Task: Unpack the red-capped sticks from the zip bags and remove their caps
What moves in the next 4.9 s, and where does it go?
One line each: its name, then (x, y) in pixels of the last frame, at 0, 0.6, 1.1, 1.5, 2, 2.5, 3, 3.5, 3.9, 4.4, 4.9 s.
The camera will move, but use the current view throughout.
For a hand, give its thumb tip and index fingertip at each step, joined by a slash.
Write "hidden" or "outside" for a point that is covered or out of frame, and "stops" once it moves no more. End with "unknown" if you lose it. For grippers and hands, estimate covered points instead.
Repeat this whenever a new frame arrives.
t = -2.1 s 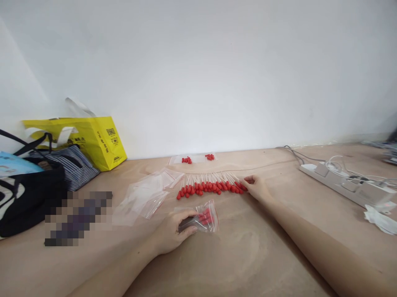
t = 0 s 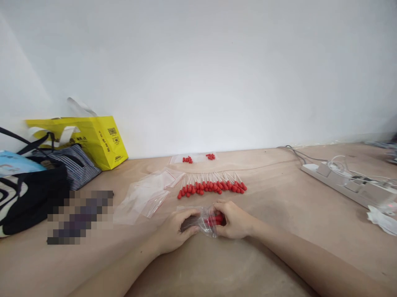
clear zip bag: (203, 221) (205, 220) (203, 220) (203, 219) (203, 219) (204, 219) (203, 219) (204, 219) (202, 217) (196, 218) (195, 218)
bunch of red-capped sticks: (215, 219) (220, 217) (245, 181) (248, 176) (242, 182) (244, 182) (244, 183) (246, 185) stops
left hand: (198, 228)/(203, 215) (198, 228)/(202, 214) (196, 229)/(201, 214) (196, 228)/(201, 214) (195, 229)/(200, 214) (196, 228)/(200, 214) (196, 228)/(200, 214) (196, 228)/(201, 214) (194, 221)/(196, 211) (187, 216)/(185, 207) (181, 215)/(177, 202)
right hand: (216, 230)/(215, 222) (225, 227)/(221, 221) (248, 186)/(243, 182) (247, 178)/(245, 174) (238, 183)/(237, 179) (242, 182)/(242, 182) (241, 179)/(243, 180) (245, 173)/(243, 181) (248, 175)/(247, 180) (244, 178)/(245, 182) (245, 176)/(246, 174)

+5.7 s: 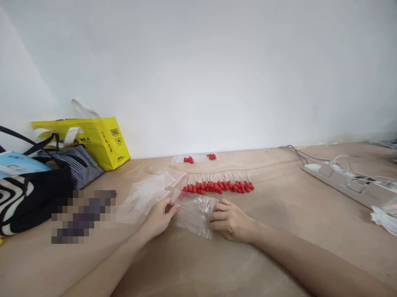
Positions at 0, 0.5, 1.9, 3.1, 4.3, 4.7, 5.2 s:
clear zip bag: (194, 214) (152, 188) (148, 191) stops
red cap: hidden hidden hidden (193, 200) (203, 209) (202, 211) (195, 210)
clear glass stick: hidden hidden hidden (205, 194) (206, 208) (205, 209) (207, 206)
left hand: (182, 206)/(177, 213) (142, 188)/(131, 179) (193, 195)/(191, 184) (188, 203)/(192, 200) (200, 209)/(204, 212) (201, 213)/(207, 215) (196, 210)/(203, 211)
right hand: (214, 226)/(210, 233) (216, 220)/(209, 216) (228, 192)/(234, 172) (216, 205)/(213, 191) (209, 207)/(210, 210) (210, 212)/(208, 215) (214, 209)/(211, 214)

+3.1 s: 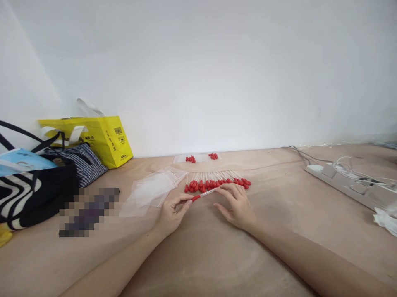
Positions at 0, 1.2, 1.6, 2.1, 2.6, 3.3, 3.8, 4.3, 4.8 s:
red cap: (195, 198) (205, 207) (204, 210) (197, 208) (193, 207) (180, 198) stops
clear glass stick: (209, 192) (210, 206) (208, 207) (210, 205) (213, 200) (210, 202) stops
red cap: hidden hidden hidden hidden hidden hidden (214, 188) (195, 190) (203, 210)
clear glass stick: hidden hidden hidden hidden hidden hidden hidden (207, 184) (212, 209)
left hand: (190, 201)/(193, 199) (202, 208)/(206, 211) (203, 212)/(208, 213) (198, 209)/(205, 210) (192, 209)/(196, 201) (183, 200)/(179, 199) (215, 189)/(218, 187) (195, 193)/(196, 189) (198, 213)/(202, 211)
right hand: (218, 204)/(215, 190) (211, 206)/(211, 209) (211, 210)/(209, 214) (215, 208)/(213, 213) (220, 203)/(215, 203) (214, 205)/(212, 203) (227, 195)/(229, 203) (222, 197)/(221, 190) (212, 213)/(208, 208)

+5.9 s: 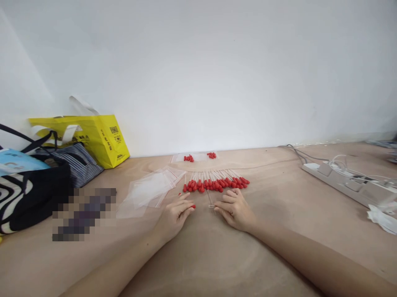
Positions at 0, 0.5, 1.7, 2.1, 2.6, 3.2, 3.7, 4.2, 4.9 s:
red cap: (193, 206) (171, 194) (175, 198) stops
red cap: hidden hidden (215, 185) (196, 190) (203, 210) (205, 205) (205, 209) (200, 208) (165, 193)
clear glass stick: hidden hidden hidden (207, 182) (211, 209) (210, 205) (211, 209) (210, 208) (221, 201)
left hand: (190, 209)/(195, 207) (178, 194)/(170, 196) (218, 189)/(220, 187) (198, 192)/(199, 190) (199, 211)/(202, 214) (204, 208)/(208, 203) (204, 209)/(207, 210) (198, 208)/(202, 212) (171, 193)/(169, 193)
right hand: (219, 208)/(215, 208) (223, 201)/(215, 201) (229, 192)/(227, 196) (227, 195)/(224, 195) (213, 213)/(208, 206) (214, 206)/(205, 203) (217, 207)/(208, 209) (218, 206)/(211, 209) (225, 200)/(218, 201)

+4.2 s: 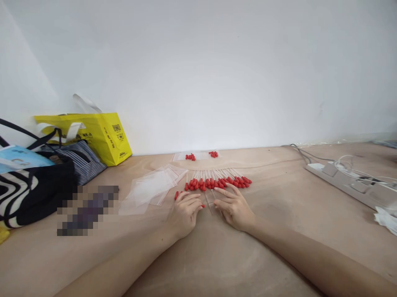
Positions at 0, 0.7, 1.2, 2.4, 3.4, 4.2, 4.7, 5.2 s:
red cap: (202, 206) (167, 190) (169, 195) stops
clear glass stick: (212, 205) (222, 199) (220, 205) stops
red cap: hidden hidden hidden (197, 197) (205, 206) stops
clear glass stick: hidden hidden hidden (207, 186) (214, 203) stops
left hand: (199, 206)/(204, 210) (173, 191)/(170, 191) (180, 190)/(176, 190) (193, 205)/(197, 203) (207, 209)/(212, 202) (206, 205)/(210, 204) (204, 205)/(209, 208) (202, 206)/(209, 208)
right hand: (219, 204)/(212, 207) (227, 198)/(220, 199) (219, 201)/(215, 203) (224, 200)/(219, 187) (219, 202)/(213, 202) (218, 203)/(214, 205) stops

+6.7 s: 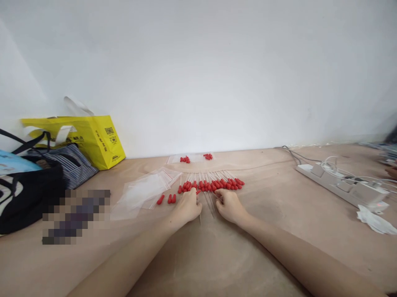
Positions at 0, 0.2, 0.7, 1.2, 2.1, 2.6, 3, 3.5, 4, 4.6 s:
clear glass stick: (200, 216) (205, 213) (206, 209) (205, 208) (205, 208) (205, 208) (205, 208) hidden hidden hidden
red cap: (197, 194) (200, 193) (199, 193) (162, 192) hidden hidden (166, 197) stops
clear glass stick: (215, 199) (214, 199) (213, 203) (213, 209) (213, 209) (213, 209) (213, 209) hidden hidden hidden
red cap: hidden hidden hidden hidden (185, 184) (187, 192) (195, 205) (197, 208) (202, 210) (192, 207)
clear glass stick: hidden hidden hidden hidden (188, 176) (198, 186) (208, 199) (206, 207) (207, 210) (211, 207)
left hand: (196, 204)/(196, 202) (199, 200)/(200, 200) (203, 196)/(201, 197) (165, 192)/(165, 192) (187, 182)/(185, 182) (182, 194)/(182, 193) (190, 207)/(190, 210) (197, 211)/(201, 204) (199, 209)/(204, 209) (189, 207)/(196, 211)
right hand: (221, 200)/(214, 199) (217, 201)/(212, 200) (214, 204)/(210, 205) (216, 205)/(211, 201) (213, 203)/(210, 203) (215, 201)/(211, 197) (213, 204)/(212, 187) (209, 207)/(202, 206) (209, 208)/(203, 211) (212, 205)/(211, 206)

